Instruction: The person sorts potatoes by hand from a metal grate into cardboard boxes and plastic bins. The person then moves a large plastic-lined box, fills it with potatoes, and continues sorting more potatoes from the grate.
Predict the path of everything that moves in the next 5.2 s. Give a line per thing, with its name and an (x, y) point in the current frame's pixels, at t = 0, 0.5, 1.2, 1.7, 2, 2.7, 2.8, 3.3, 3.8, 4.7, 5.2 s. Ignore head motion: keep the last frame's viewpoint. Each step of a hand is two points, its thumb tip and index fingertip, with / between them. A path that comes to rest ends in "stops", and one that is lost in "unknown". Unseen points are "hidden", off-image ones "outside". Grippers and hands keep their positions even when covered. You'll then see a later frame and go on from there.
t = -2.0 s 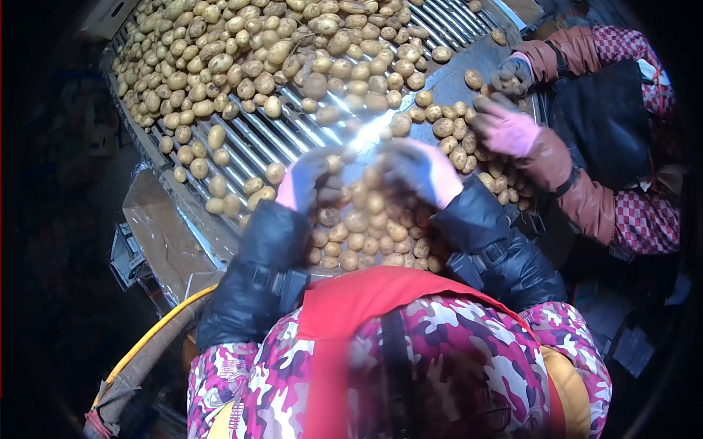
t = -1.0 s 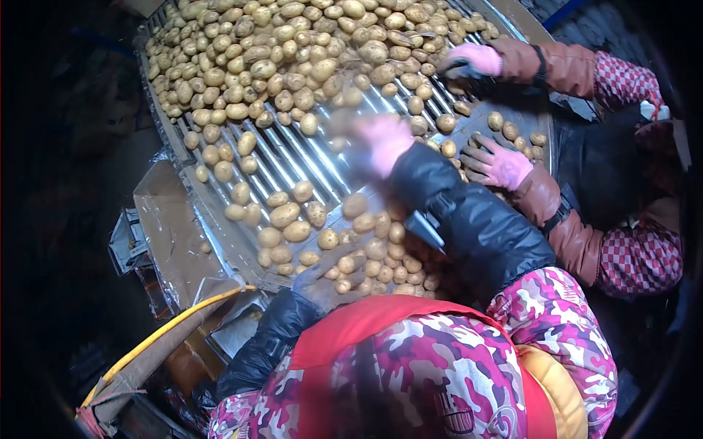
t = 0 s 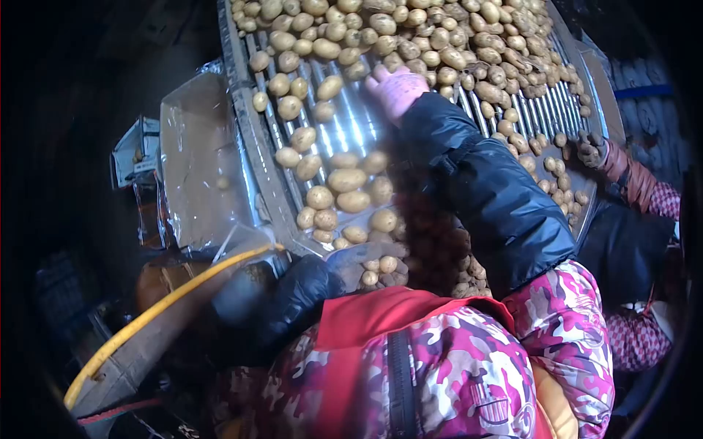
handful of small potatoes: (379, 271) (377, 270) (366, 257) (310, 286) (280, 301) hidden hidden hidden hidden hidden hidden
small yellow potato: hidden hidden hidden hidden hidden hidden hidden hidden hidden (311, 130) (335, 155)
left hand: (379, 249)/(393, 250) (371, 249)/(398, 248) (344, 231)/(376, 234) (322, 251)/(342, 257) (263, 279)/(274, 288) (329, 136)/(306, 115) (353, 157)/(341, 135) (300, 31)/(270, 26) (357, 106)/(338, 94) (322, 137)/(308, 121) (341, 165)/(332, 143)
right hand: (386, 96)/(373, 84) (414, 109)/(403, 92) (388, 163)/(377, 151) (346, 299)/(321, 281) (365, 266)/(359, 235) (465, 249)/(491, 227) (460, 253)/(490, 230) (452, 250)/(484, 222) stops

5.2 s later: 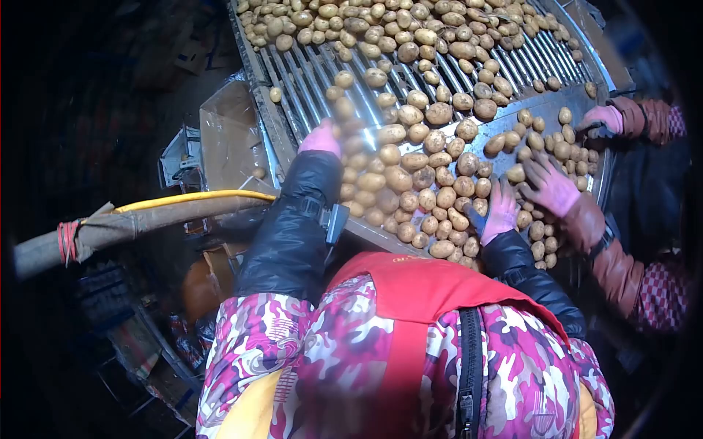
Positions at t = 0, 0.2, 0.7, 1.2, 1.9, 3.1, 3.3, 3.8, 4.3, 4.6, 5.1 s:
small yellow potato: (333, 130) (331, 131) (285, 218) (225, 262) hidden hidden hidden hidden hidden hidden hidden
large oval yellow potato: hidden hidden hidden hidden hidden (381, 152) (332, 180) hidden hidden hidden hidden
pair of large yellow potatoes: hidden hidden hidden hidden hidden hidden hidden hidden hidden (392, 172) (350, 211)
left hand: (339, 137)/(329, 120) (342, 138)/(329, 123) (279, 211)/(306, 205) (211, 257)/(232, 251) (221, 222)/(229, 207) (392, 152)/(397, 142) (305, 156)/(345, 156) (224, 224)/(233, 218) (389, 143)/(392, 125) (404, 187)/(403, 156) (340, 183)/(371, 193)
right hand: (463, 207)/(496, 176) (467, 208)/(495, 177) (427, 203)/(430, 168) (418, 213)/(411, 186) (420, 232)/(417, 206) (462, 246)/(476, 218) (435, 225)/(444, 193) (369, 203)/(360, 176) (453, 226)/(461, 197) (444, 140)/(438, 115) (378, 153)/(388, 142)

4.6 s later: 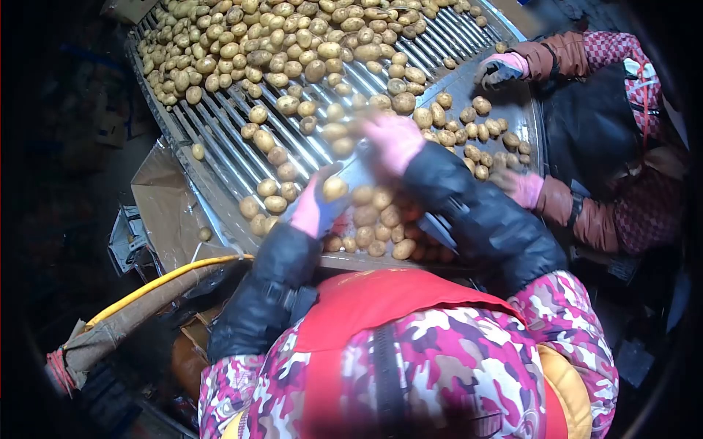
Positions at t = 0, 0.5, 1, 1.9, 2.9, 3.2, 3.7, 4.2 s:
pair of large yellow potatoes: (335, 189) (311, 238) (167, 283) hidden hidden hidden hidden hidden
left hand: (350, 199)/(340, 170) (294, 216)/(323, 214) (170, 303)/(181, 294) (285, 268)/(251, 244) (329, 137)/(305, 120) (365, 213)/(364, 185) (280, 215)/(264, 197) (280, 215)/(264, 202)
right hand: (373, 144)/(361, 122) (318, 176)/(323, 163) (249, 141)/(235, 123) (280, 235)/(268, 223) (422, 240)/(423, 213) (404, 159)/(411, 135) (388, 156)/(374, 134) (346, 160)/(346, 156)

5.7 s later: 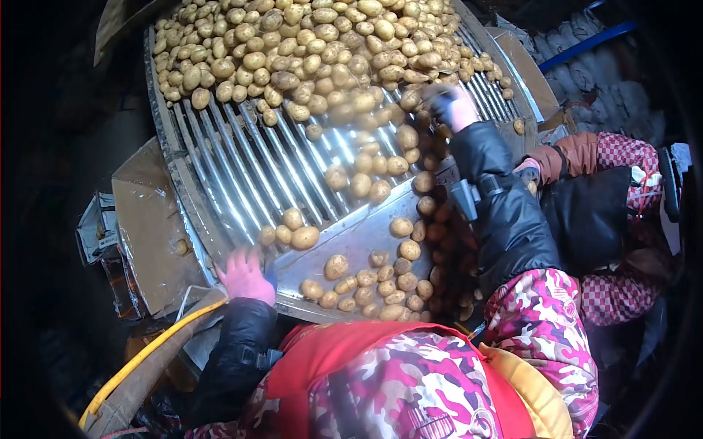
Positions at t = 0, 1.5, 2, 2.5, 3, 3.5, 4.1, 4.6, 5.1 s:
left hand: (270, 267)/(257, 247) (269, 262)/(257, 246) (269, 262)/(255, 246) (268, 262)/(256, 245) (267, 263)/(256, 246) (270, 263)/(256, 247) (275, 258)/(254, 235) (350, 251)/(342, 220) (313, 291)/(304, 270)
right hand: (423, 94)/(421, 91) (347, 278)/(344, 279) (359, 268)/(355, 260) (353, 259)/(353, 250) (373, 243)/(372, 227) (368, 210)/(361, 200) (430, 411)/(429, 408) (420, 324)/(421, 308) (379, 295)/(377, 288)

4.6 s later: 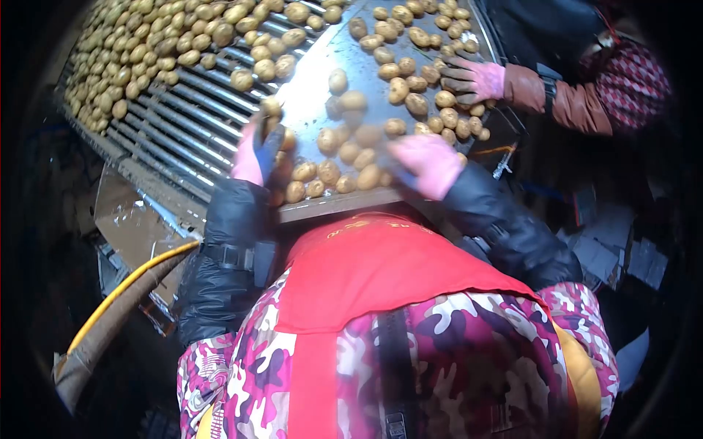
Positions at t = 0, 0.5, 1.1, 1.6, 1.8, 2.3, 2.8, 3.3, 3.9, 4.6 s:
left hand: (278, 129)/(260, 109) (270, 192)/(255, 177) (333, 115)/(308, 87) (332, 141)/(325, 106) (336, 147)/(326, 113) (341, 130)/(344, 95) (291, 105)/(280, 81) (165, 31)/(144, 18) outside/(150, 3) (227, 79)/(211, 55)
right hand: (398, 171)/(389, 151) (327, 155)/(325, 152) (468, 267)/(474, 265) (457, 197)/(468, 187) (469, 206)/(468, 205) (468, 274)/(469, 277) (453, 159)/(457, 159) outside outside (258, 46)/(245, 18)

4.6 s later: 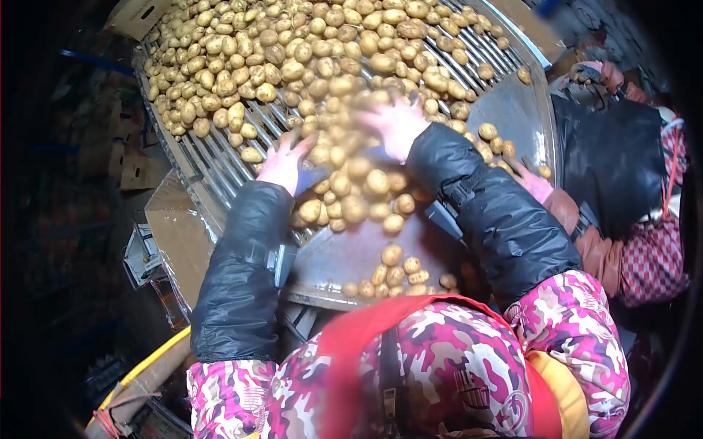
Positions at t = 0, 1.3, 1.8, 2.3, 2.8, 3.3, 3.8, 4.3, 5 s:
left hand: (325, 172)/(314, 135) (359, 230)/(355, 199) (320, 264)/(309, 239) unknown
right hand: (363, 154)/(356, 113) (408, 168)/(414, 130) (419, 204)/(431, 146) (423, 208)/(423, 193) (460, 136)/(461, 136) (471, 148)/(480, 141) (399, 196)/(409, 173) (397, 181)/(395, 172) (518, 319)/(514, 313)

